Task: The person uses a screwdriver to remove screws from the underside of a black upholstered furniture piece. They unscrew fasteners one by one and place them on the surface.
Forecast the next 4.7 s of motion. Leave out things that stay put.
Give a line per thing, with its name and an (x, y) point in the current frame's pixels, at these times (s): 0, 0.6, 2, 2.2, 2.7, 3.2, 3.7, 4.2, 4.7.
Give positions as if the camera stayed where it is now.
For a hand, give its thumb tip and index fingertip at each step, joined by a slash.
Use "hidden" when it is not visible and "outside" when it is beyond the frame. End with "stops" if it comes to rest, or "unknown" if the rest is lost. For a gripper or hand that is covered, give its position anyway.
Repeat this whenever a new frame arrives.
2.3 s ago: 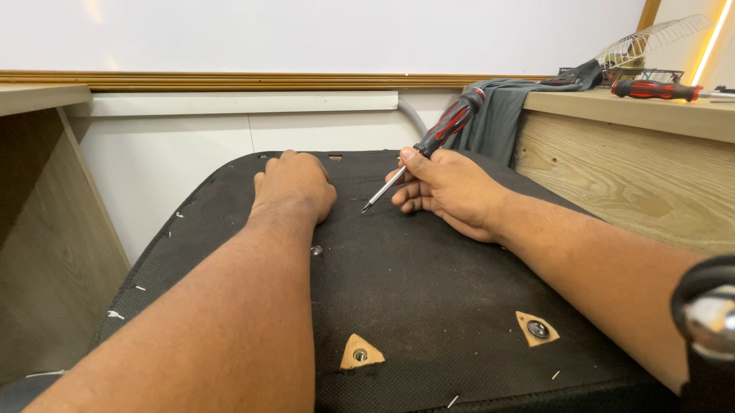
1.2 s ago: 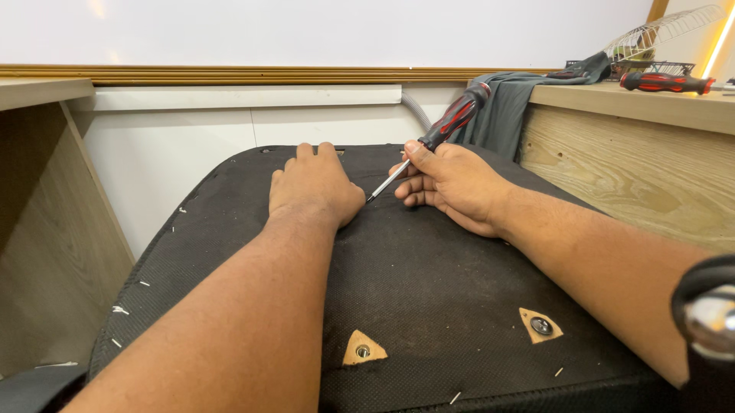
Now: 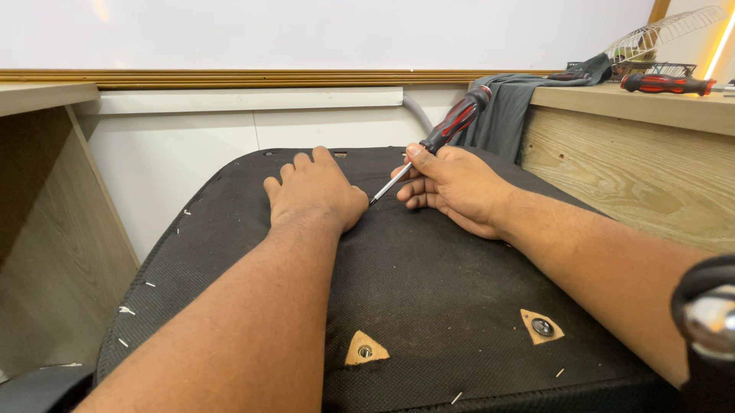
red and black screwdriver: (439, 135) (439, 137) (438, 136) (438, 136) (437, 137) (437, 136) (448, 135) (338, 100) (330, 99)
left hand: (350, 198)/(321, 169) (351, 202)/(330, 171) (347, 203)/(329, 176) (348, 203)/(329, 170) (346, 202)/(323, 171) (340, 203)/(326, 175) (395, 197)/(399, 189) (337, 166)/(336, 167) (328, 164)/(322, 168)
right hand: (412, 144)/(402, 176) (412, 145)/(402, 175) (410, 145)/(401, 175) (412, 145)/(402, 175) (412, 145)/(402, 175) (411, 146)/(403, 175) (426, 142)/(419, 164) (412, 146)/(400, 162) (411, 147)/(399, 165)

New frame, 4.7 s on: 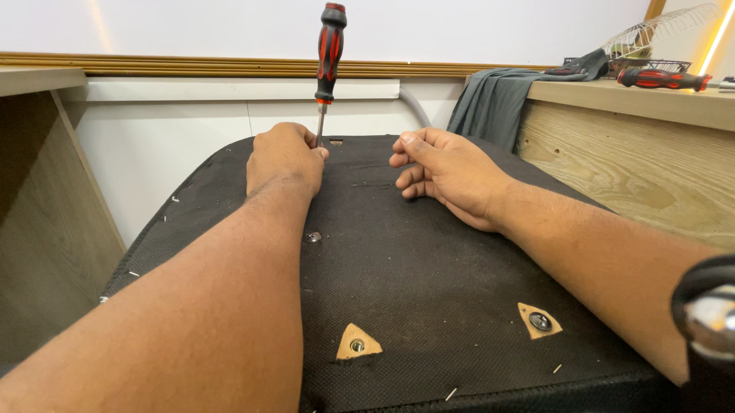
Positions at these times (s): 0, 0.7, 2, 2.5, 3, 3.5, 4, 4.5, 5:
red and black screwdriver: (326, 86) (304, 80) (303, 84) (315, 81) (305, 79) (291, 84) (289, 86) (278, 88) (281, 91)
left hand: (324, 153)/(317, 158) (318, 145)/(309, 144) (321, 145)/(313, 154) (319, 144)/(301, 134) (323, 136)/(316, 141) (310, 132)/(300, 125) (309, 132)/(302, 134) (315, 144)/(302, 133) (310, 134)/(299, 139)

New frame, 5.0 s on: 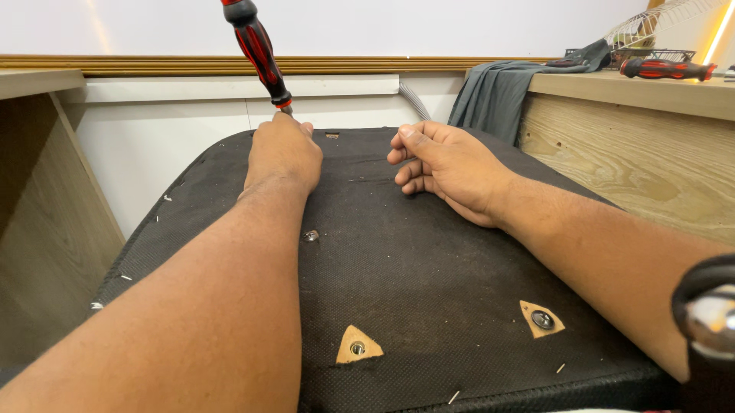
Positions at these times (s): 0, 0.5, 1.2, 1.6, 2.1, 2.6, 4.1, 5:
red and black screwdriver: (276, 88) (292, 90) (315, 99) (314, 98) (303, 93) (301, 86) (293, 74) (301, 82)
left hand: (305, 131)/(295, 137) (315, 143)/(308, 138) (314, 156)/(321, 141) (317, 143)/(318, 138) (320, 144)/(315, 135) (318, 139)/(308, 137) (308, 132)/(305, 138) (310, 140)/(312, 138)
right hand: (406, 128)/(394, 151) (405, 131)/(393, 152) (404, 131)/(394, 147) (404, 130)/(394, 144) (405, 129)/(403, 129) (404, 129)/(401, 132) (402, 128)/(397, 131) (399, 130)/(392, 139)

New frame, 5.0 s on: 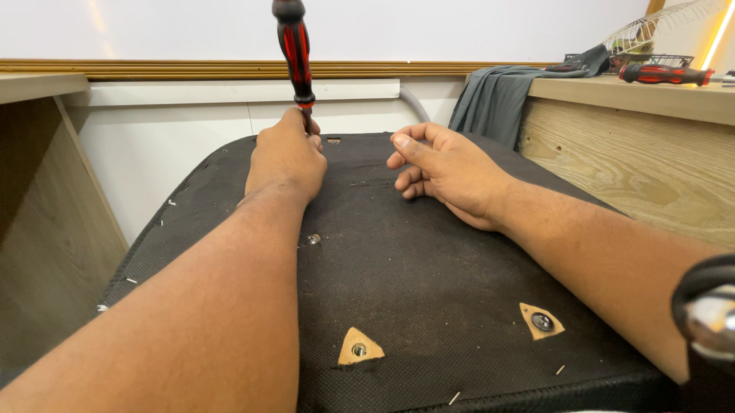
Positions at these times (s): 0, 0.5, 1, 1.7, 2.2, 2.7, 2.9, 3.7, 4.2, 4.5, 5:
red and black screwdriver: (302, 87) (304, 84) (297, 86) (385, 158) (401, 151) (446, 141) (450, 131) (491, 105) (517, 86) (513, 88) (498, 87)
left hand: (310, 145)/(312, 142) (311, 142)/(311, 138) (309, 149)/(305, 138) (334, 160)/(338, 159) (349, 135)/(362, 147) (388, 153)/(385, 149) (326, 176)/(306, 168) (399, 187)/(368, 178) (431, 194)/(416, 183) (416, 194)/(408, 189) (409, 194)/(407, 187)
right hand: (399, 135)/(392, 144) (399, 137)/(393, 145) (399, 138)/(393, 146) (401, 136)/(394, 146) (430, 119)/(406, 150) (426, 138)/(410, 147) (426, 137)/(415, 148) (467, 114)/(467, 110) (490, 101)/(495, 88) (486, 103)/(494, 87) (474, 129)/(466, 124)

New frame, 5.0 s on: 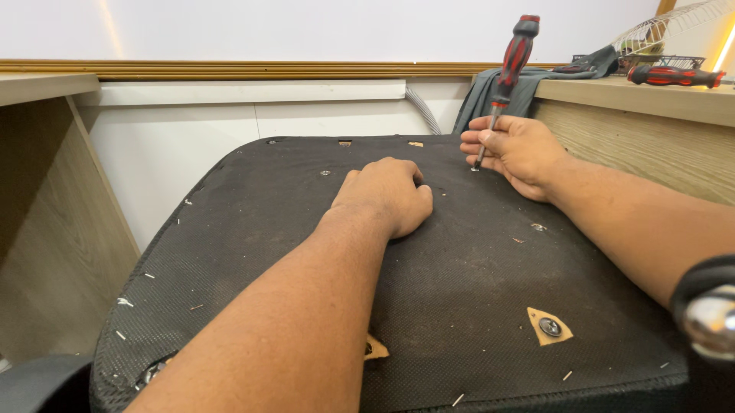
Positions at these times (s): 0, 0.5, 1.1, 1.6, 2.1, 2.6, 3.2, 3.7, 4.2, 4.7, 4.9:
red and black screwdriver: (503, 91) (500, 95) (502, 94) (509, 92) (501, 95) (502, 98) (494, 96) (488, 96) (493, 98) (522, 105) (501, 114)
left hand: (417, 194)/(414, 187) (415, 196)/(412, 187) (413, 196)/(411, 186) (412, 198)/(410, 186) (416, 199)/(411, 188) (414, 198)/(411, 189) (416, 199)/(412, 189) (416, 200)/(411, 189) (413, 201)/(410, 189) (460, 215)/(447, 203) (491, 222)/(481, 204)
right hand: (480, 131)/(471, 127) (476, 139)/(472, 138) (479, 136)/(475, 136) (481, 132)/(480, 127) (481, 135)/(476, 132) (480, 135)/(471, 129) (475, 136)/(471, 136) (474, 139)/(471, 137) (474, 142)/(470, 138) (487, 144)/(478, 141) (495, 158)/(480, 153)

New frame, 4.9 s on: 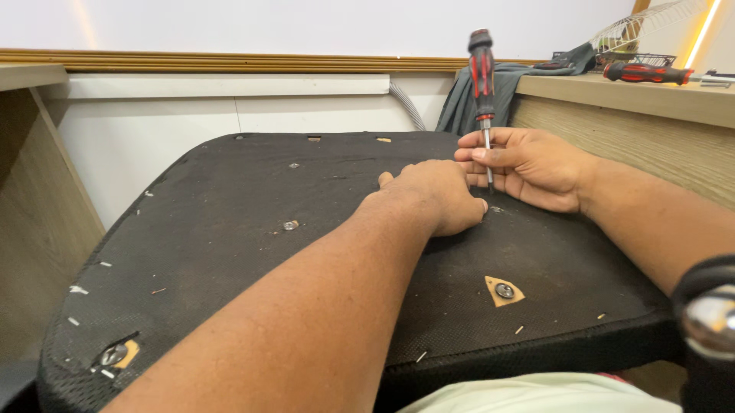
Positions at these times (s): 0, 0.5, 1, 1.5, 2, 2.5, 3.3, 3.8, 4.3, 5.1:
red and black screwdriver: (485, 106) (484, 97) (497, 93) (506, 97) (497, 102) (495, 111) (503, 114) (509, 111) (516, 113) (503, 113)
left hand: (475, 211)/(466, 194) (486, 187)/(475, 181) (489, 195)/(475, 167) (489, 195)/(470, 170) (490, 203)/(477, 191) (495, 212)/(482, 193) (505, 212)/(493, 204) (498, 194)/(494, 180) (502, 211)/(489, 199) (493, 210)/(499, 191)
right hand: (479, 149)/(465, 144) (476, 147)/(468, 135) (481, 141)/(483, 128) (480, 146)/(486, 131) (480, 151)/(482, 136) (482, 164)/(482, 145) (518, 95)/(479, 111) (510, 106)/(473, 114) (509, 113)/(485, 123) (520, 116)/(491, 120)

